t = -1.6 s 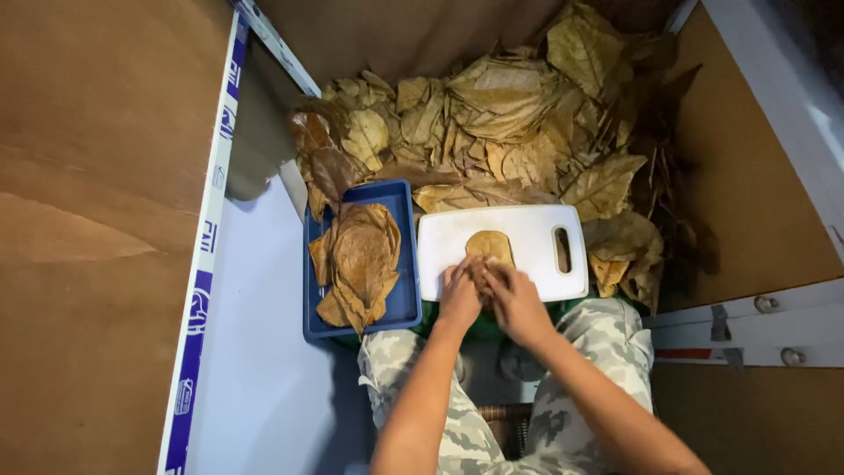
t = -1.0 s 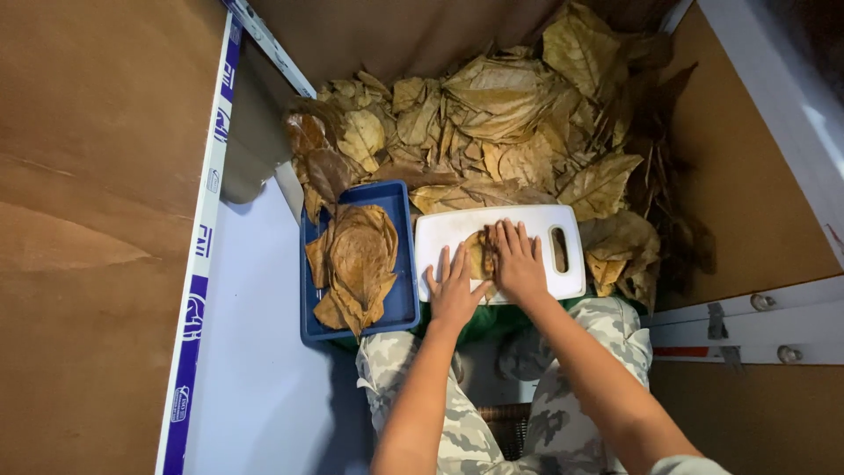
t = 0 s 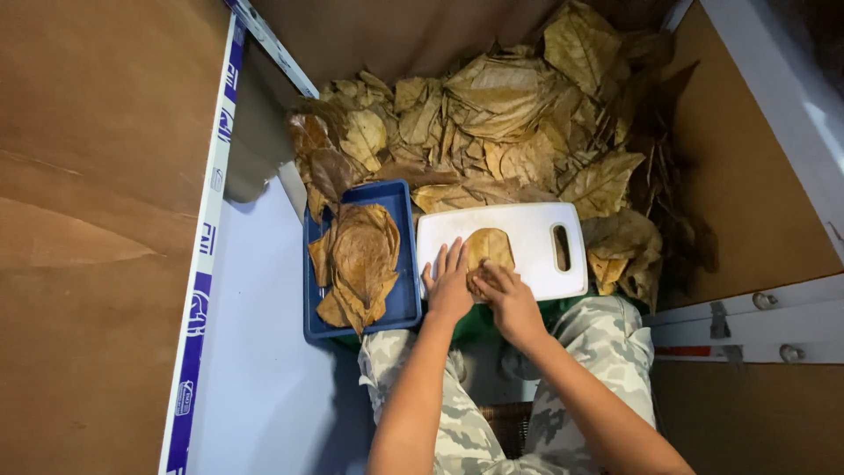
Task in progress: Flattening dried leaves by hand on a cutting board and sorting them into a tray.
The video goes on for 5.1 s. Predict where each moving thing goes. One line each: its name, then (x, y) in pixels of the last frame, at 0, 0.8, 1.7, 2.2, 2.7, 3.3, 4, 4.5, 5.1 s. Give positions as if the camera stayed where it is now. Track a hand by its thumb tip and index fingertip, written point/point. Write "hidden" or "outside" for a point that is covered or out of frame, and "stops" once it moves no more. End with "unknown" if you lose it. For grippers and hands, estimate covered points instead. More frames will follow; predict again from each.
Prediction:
crumpled brown cloth: (483, 281) (463, 243) (475, 279) (471, 261) (459, 223) (496, 223) (474, 267) (473, 240) (491, 261)
left hand: (472, 288)/(466, 245) (489, 291)/(452, 247) (477, 286)/(464, 249) (474, 288)/(453, 246) (489, 288)/(455, 240) (493, 288)/(463, 250) (473, 290)/(464, 250) (489, 291)/(462, 245) (493, 294)/(460, 246)
right hand: (490, 298)/(472, 279) (468, 254)/(460, 226) (493, 287)/(475, 272) (480, 275)/(467, 247) (460, 239)/(453, 209) (474, 217)/(482, 208) (475, 275)/(472, 244) (470, 241)/(472, 210) (503, 262)/(482, 242)

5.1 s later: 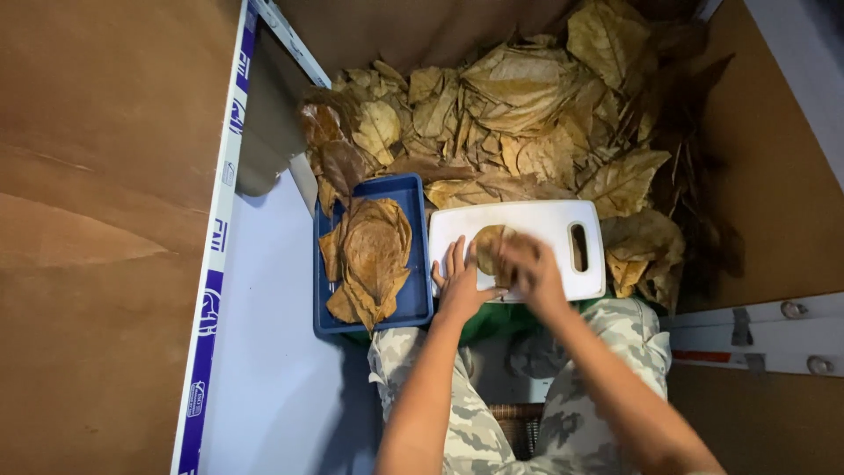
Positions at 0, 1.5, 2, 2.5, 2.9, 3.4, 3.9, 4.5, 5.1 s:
crumpled brown cloth: (506, 260) (499, 203) (492, 287) (489, 246) (495, 215) (514, 211) stops
small yellow dried leaf: (488, 249) (488, 249) (488, 249) (488, 249) (488, 249) (488, 249) (490, 261) (395, 246) (372, 249)
left hand: (506, 293)/(473, 243) (508, 292)/(482, 245) (471, 290)/(476, 243) (493, 293)/(475, 244) (506, 297)/(476, 240) (503, 288)/(478, 239) (480, 270)/(477, 240) (491, 274)/(470, 246) (495, 278)/(468, 243)
right hand: (518, 261)/(498, 240) (495, 218)/(491, 193) (494, 299)/(491, 269) (484, 258)/(490, 225) (486, 227)/(492, 197) (525, 268)/(508, 229) (499, 279)/(479, 251) (418, 249)/(404, 228) (397, 258)/(379, 225)

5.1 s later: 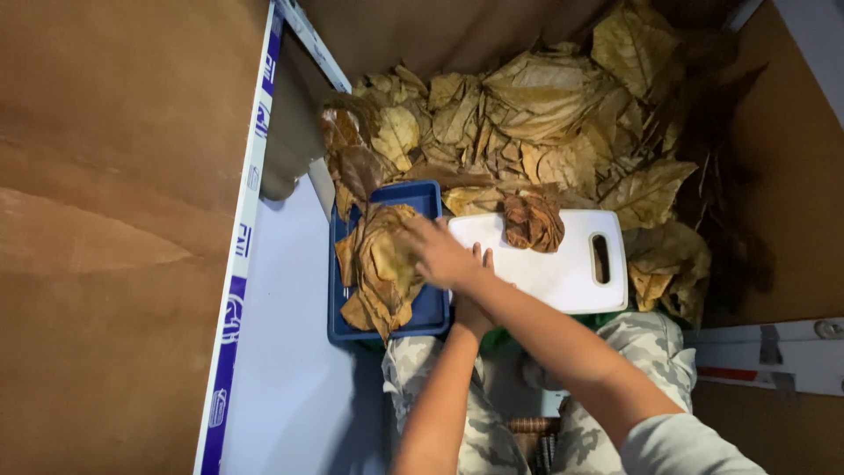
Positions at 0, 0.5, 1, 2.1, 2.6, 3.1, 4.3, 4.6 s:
crumpled brown cloth: (533, 223) (533, 223) (533, 223) (533, 223) (526, 213) (578, 234) (510, 257) (514, 229)
pointed tan dried leaf: hidden hidden (544, 118) (561, 258) (565, 284) (589, 297) stops
left hand: (513, 288)/(485, 252) (514, 281)/(489, 245) (515, 282)/(491, 246) (492, 285)/(512, 266) (521, 301)/(516, 272) (525, 302)/(513, 262) (519, 307)/(496, 254) (528, 306)/(494, 252)
right hand: (414, 265)/(397, 231) (535, 108)/(544, 80) (549, 118)/(537, 93) (541, 268)/(523, 277) (534, 230)/(527, 211) (591, 247)/(600, 228) (503, 276)/(510, 241) (507, 247)/(514, 214)

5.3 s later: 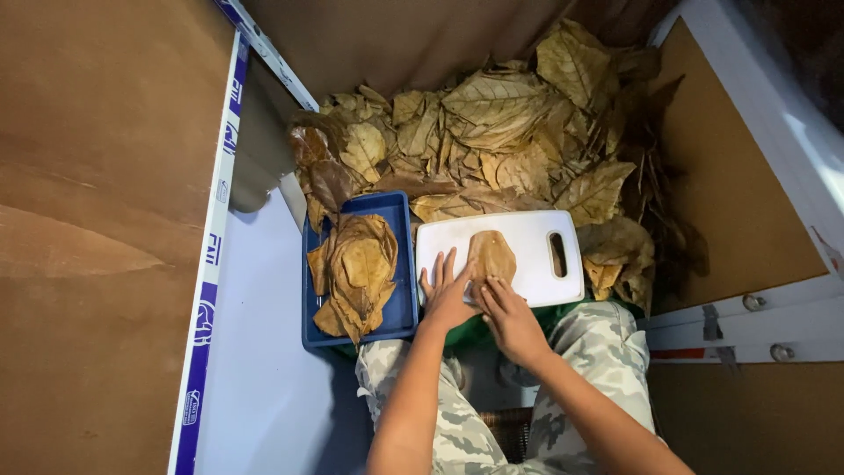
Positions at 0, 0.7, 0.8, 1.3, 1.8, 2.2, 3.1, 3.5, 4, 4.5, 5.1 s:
crumpled brown cloth: (485, 294) (479, 253) (478, 246) (507, 238) (484, 281) (483, 249) (487, 297) (487, 272) (488, 224) (483, 298) (483, 268)
right hand: (484, 313)/(480, 289) (470, 264)/(472, 234) (470, 257)/(471, 227) (499, 236)/(489, 238) (480, 299)/(478, 271) (478, 263)/(476, 232) (487, 322)/(483, 293) (484, 288)/(481, 259) (487, 247)/(481, 218) (481, 324)/(480, 291) (480, 280)/(478, 250)

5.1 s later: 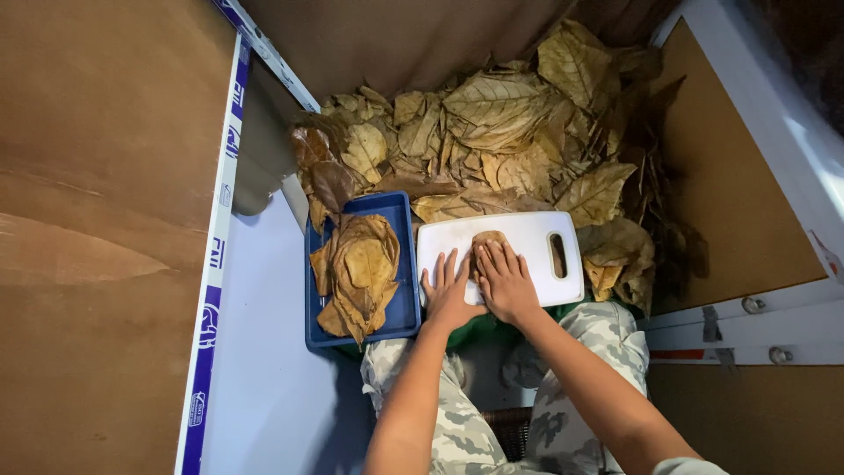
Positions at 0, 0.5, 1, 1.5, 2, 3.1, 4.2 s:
crumpled brown cloth: (484, 268) (492, 223) (494, 304) (487, 274) (483, 229) (488, 248) (529, 233)
left hand: (486, 307)/(467, 258) (497, 306)/(470, 261) (472, 300)/(465, 253) (487, 308)/(473, 256) (494, 307)/(474, 254) (497, 309)/(469, 256) (487, 290)/(488, 273)
right hand: (481, 280)/(479, 250) (488, 239)/(485, 212) (504, 309)/(491, 279) (485, 293)/(479, 256) (476, 246)/(476, 214) (487, 255)/(484, 227) (496, 264)/(494, 262)

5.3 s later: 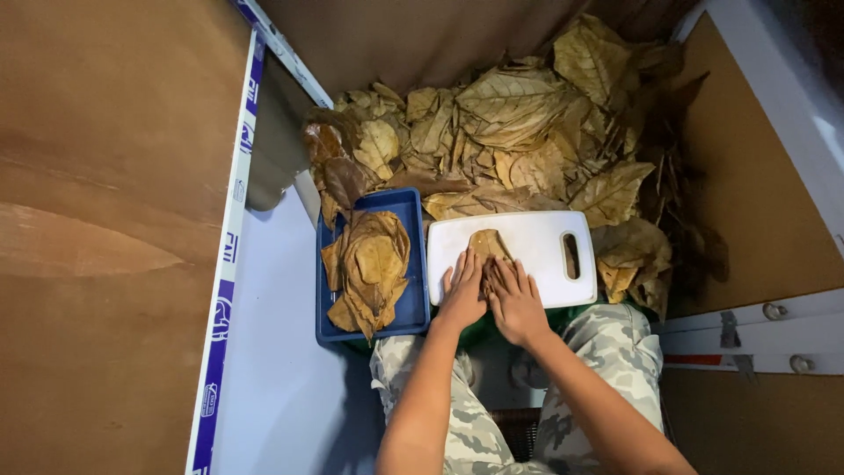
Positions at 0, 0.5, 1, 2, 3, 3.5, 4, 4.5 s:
crumpled brown cloth: (496, 276) (494, 242) (540, 229) (489, 257) (487, 296) (503, 257) (514, 226) (490, 290)
left hand: (479, 300)/(477, 255) (500, 300)/(471, 250) (503, 298)/(475, 248) (477, 299)/(470, 247) (477, 292)/(470, 245) (499, 309)/(471, 247) (505, 313)/(470, 248) (483, 310)/(469, 247)
right hand: (489, 295)/(489, 277) (487, 248)/(493, 220) (541, 234)/(542, 205) (483, 276)/(484, 248) (482, 316)/(483, 286) (493, 271)/(502, 241) (505, 237)/(511, 206) (484, 313)/(483, 286)

